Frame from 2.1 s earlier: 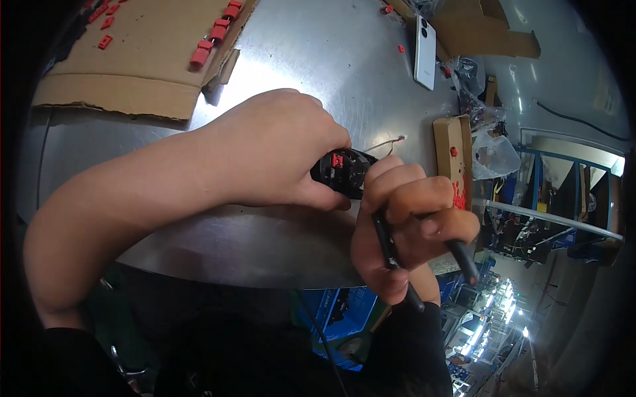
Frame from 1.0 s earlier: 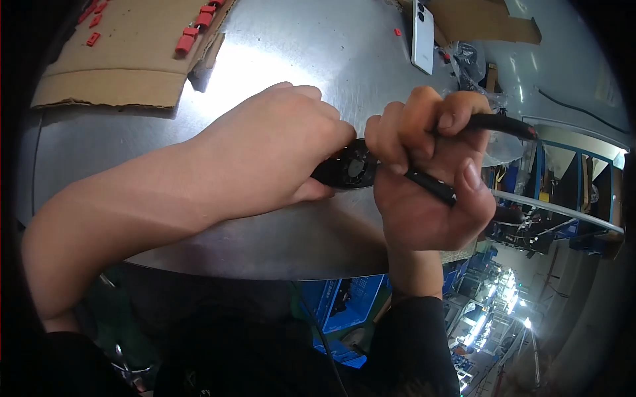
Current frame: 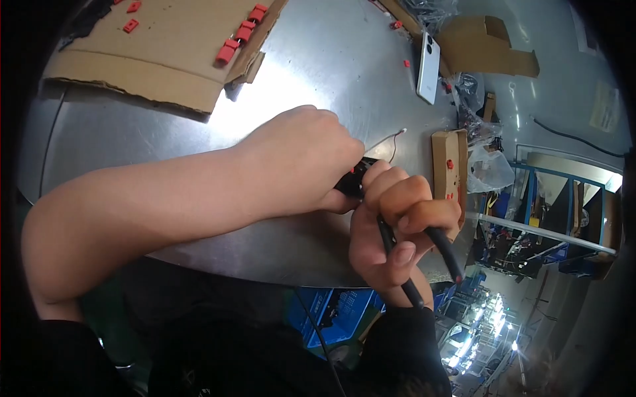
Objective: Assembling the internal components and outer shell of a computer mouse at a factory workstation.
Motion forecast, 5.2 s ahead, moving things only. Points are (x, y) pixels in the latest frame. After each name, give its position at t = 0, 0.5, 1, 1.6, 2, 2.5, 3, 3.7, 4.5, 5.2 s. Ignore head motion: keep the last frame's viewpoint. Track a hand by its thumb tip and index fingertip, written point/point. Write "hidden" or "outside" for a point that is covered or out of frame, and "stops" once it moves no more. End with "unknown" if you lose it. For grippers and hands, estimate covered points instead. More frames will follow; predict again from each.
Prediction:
black mouse shell with wire: (354, 179) (353, 186) (352, 178) (353, 172) (357, 171) (339, 170) (340, 118) (315, 168) (333, 184) (327, 193)
black-handled cutting pliers: (409, 238) (434, 207) (434, 193) (418, 229) (442, 202) (438, 209) (363, 194) (381, 178) (442, 204) (431, 207)
left hand: (341, 198)/(326, 169) (336, 205)/(333, 174) (331, 193)/(337, 164) (334, 193)/(329, 165) (343, 195)/(344, 155) (325, 190)/(356, 151) (369, 106)/(358, 97) (366, 142)/(348, 123) (331, 209)/(337, 165) (330, 208)/(329, 166)
right hand: (407, 265)/(413, 224) (477, 280)/(448, 203) (479, 234)/(431, 176) (418, 252)/(408, 214) (481, 260)/(467, 197) (441, 267)/(439, 188) (350, 181)/(365, 164) (360, 158)/(380, 152) (487, 298)/(468, 149) (482, 312)/(420, 145)

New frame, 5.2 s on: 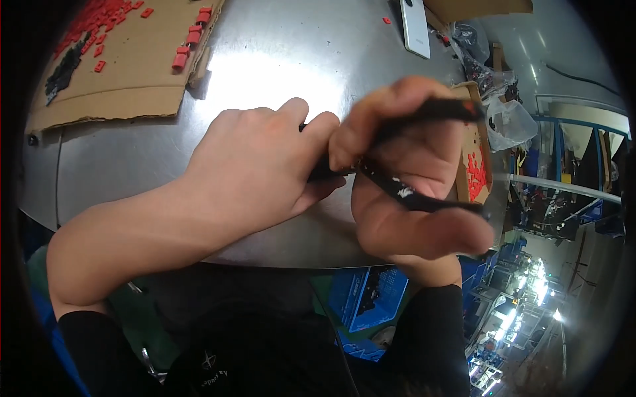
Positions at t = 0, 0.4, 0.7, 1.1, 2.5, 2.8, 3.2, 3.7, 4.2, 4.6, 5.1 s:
black mouse shell with wire: (318, 167) (330, 157) (326, 163) (336, 178) (342, 176) (344, 172) (350, 170) (355, 173) (343, 164) (343, 171) (338, 169)
black-handled cutting pliers: (397, 154) (431, 182) (440, 183) (447, 205) (431, 177) (432, 217) (436, 201) (433, 203) (422, 208) (440, 208) (430, 201)
left hand: (325, 183)/(315, 138) (326, 178)/(318, 133) (326, 183)/(322, 136) (327, 196)/(323, 147) (332, 200)/(329, 151) (319, 201)/(332, 146) (319, 195)/(337, 139) (321, 195)/(342, 140) (324, 188)/(324, 137) (320, 197)/(330, 143) (317, 197)/(333, 139)
right hand: (490, 308)/(386, 86) (516, 274)/(419, 159) (519, 235)/(424, 203) (522, 222)/(431, 225) (536, 261)/(458, 136) (475, 334)/(426, 202) (507, 305)/(465, 166) (489, 318)/(451, 177) (467, 328)/(440, 190) (495, 318)/(480, 184) (500, 309)/(461, 185)

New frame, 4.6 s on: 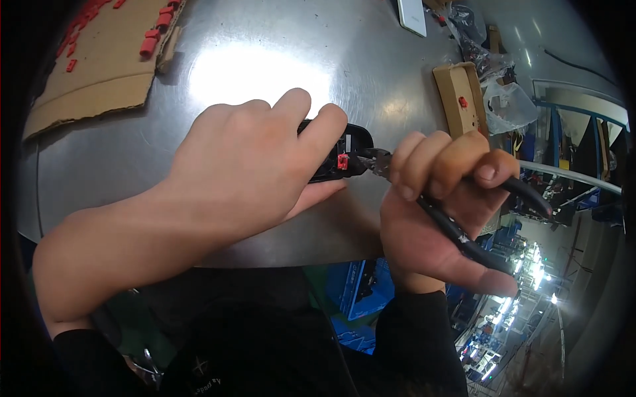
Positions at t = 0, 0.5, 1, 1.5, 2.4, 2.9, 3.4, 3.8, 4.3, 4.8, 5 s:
black mouse shell with wire: (333, 155) (327, 152) (321, 110) hidden hidden hidden hidden hidden hidden hidden hidden
black-handled cutting pliers: (442, 194) (431, 186) (402, 98) (388, 79) (392, 70) (362, 73) (388, 76) stops
black mouse shell with wire: hidden hidden hidden hidden hidden outside (352, 99) (345, 88) (342, 104) (341, 123) (343, 124)
red switch with metal pins: hidden hidden hidden hidden hidden hidden hidden outside (362, 103) (322, 57) (324, 78)
left hand: (308, 185)/(317, 124) (305, 185)/(320, 119) (307, 144)/(319, 64) unknown
right hand: (506, 316)/(493, 167) (512, 307)/(471, 168) (481, 103)/(433, 69) (463, 80)/(403, 52) (454, 76)/(390, 29) (305, 90)/(370, 27) (361, 116)/(335, 82) (389, 83)/(327, 67) (394, 110)/(317, 66) (395, 127)/(299, 88) (393, 138)/(299, 92)

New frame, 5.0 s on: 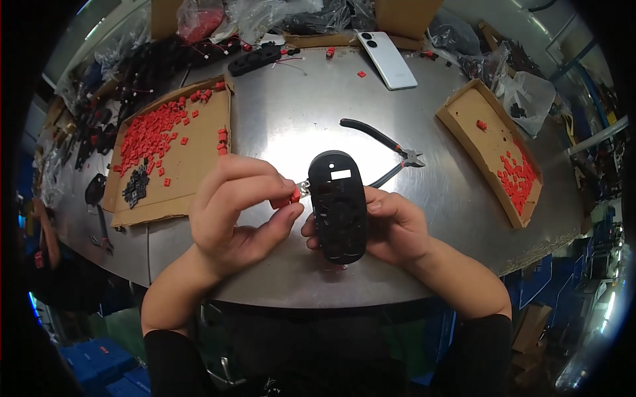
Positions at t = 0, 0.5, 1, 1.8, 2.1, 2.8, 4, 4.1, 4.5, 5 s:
black mouse shell with wire: (338, 206) (334, 202) (324, 202) (336, 187) (345, 206) (325, 226) (302, 219) (309, 212) (313, 218) (326, 224)
red switch with metal pins: (292, 195) hidden hidden hidden hidden (310, 213) hidden hidden hidden (316, 212)
left hand: (295, 202)/(287, 182) (305, 202)/(313, 185) (297, 203)/(305, 186) (312, 178)/(315, 155) (311, 168)/(319, 169) (291, 200)/(302, 191) (297, 217)/(299, 187) (297, 209)/(303, 180) (286, 213)/(301, 188) (309, 248)/(312, 200)
right hand: (371, 205)/(309, 193) (361, 205)/(312, 196) (338, 234)/(317, 187) (347, 217)/(339, 161) (351, 230)/(335, 181) (343, 250)/(320, 199) (322, 248)/(318, 205) (323, 242)/(321, 203) (326, 243)/(319, 204) (347, 251)/(325, 204)

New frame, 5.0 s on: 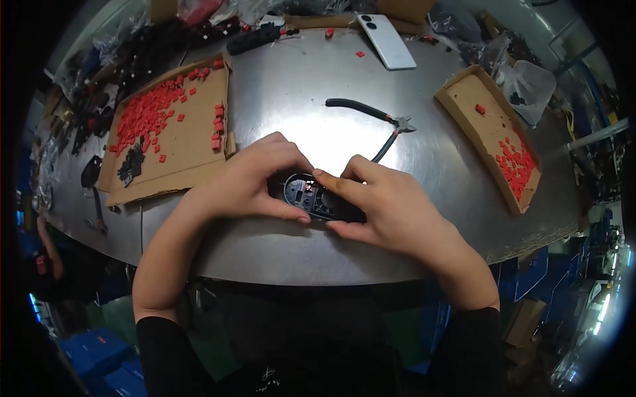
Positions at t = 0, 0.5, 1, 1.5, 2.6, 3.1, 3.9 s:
black mouse shell with wire: (320, 198) (325, 209) (342, 204) (357, 195) (345, 198) (333, 205) (333, 205)
red switch with metal pins: (310, 186) (313, 199) hidden hidden hidden (314, 196) (315, 197)
left hand: (303, 222)/(307, 173) (321, 234)/(313, 183) (333, 227)/(331, 184) (353, 219)/(348, 180) (339, 221)/(334, 179) (326, 230)/(319, 186) (324, 232)/(320, 188)
right hand: (341, 226)/(319, 177) (352, 233)/(324, 186) (355, 230)/(353, 182) (246, 134)/(237, 122) (367, 132)/(368, 117) (366, 146)/(366, 136) (362, 154)/(371, 141)

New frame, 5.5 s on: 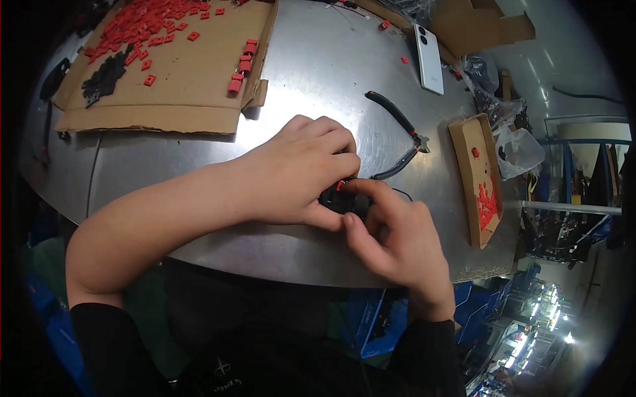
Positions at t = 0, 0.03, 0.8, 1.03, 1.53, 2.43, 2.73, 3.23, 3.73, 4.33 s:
black-handled cutting pliers: (403, 137) (403, 137) (395, 129) (445, 120) (430, 195) (412, 193) (410, 183) (418, 190) (409, 168) (433, 199)
black mouse shell with wire: (348, 198) (350, 199) (354, 200) (365, 203) (365, 201) (368, 201) (368, 198) (365, 201) (367, 209) (360, 228)
small red plastic clip: (341, 185) (343, 184) (339, 186) (347, 190) (353, 189) (357, 192) (356, 191) (355, 191) hidden hidden
left hand: (337, 219)/(337, 176) (337, 218)/(337, 176) (345, 227)/(340, 172) (354, 229)/(347, 176) (358, 227)/(351, 178) (361, 225)/(353, 174) (363, 224)/(355, 173) (358, 220)/(349, 171) (359, 234)/(340, 190) (343, 243)/(359, 208)
right hand: (351, 220)/(348, 193) (349, 219)/(349, 191) (371, 153)/(391, 93) (446, 112)/(446, 90) (526, 246)/(471, 131) (516, 247)/(468, 131) (515, 207)/(449, 113) (523, 225)/(442, 146) (528, 192)/(421, 148) (510, 230)/(430, 215)

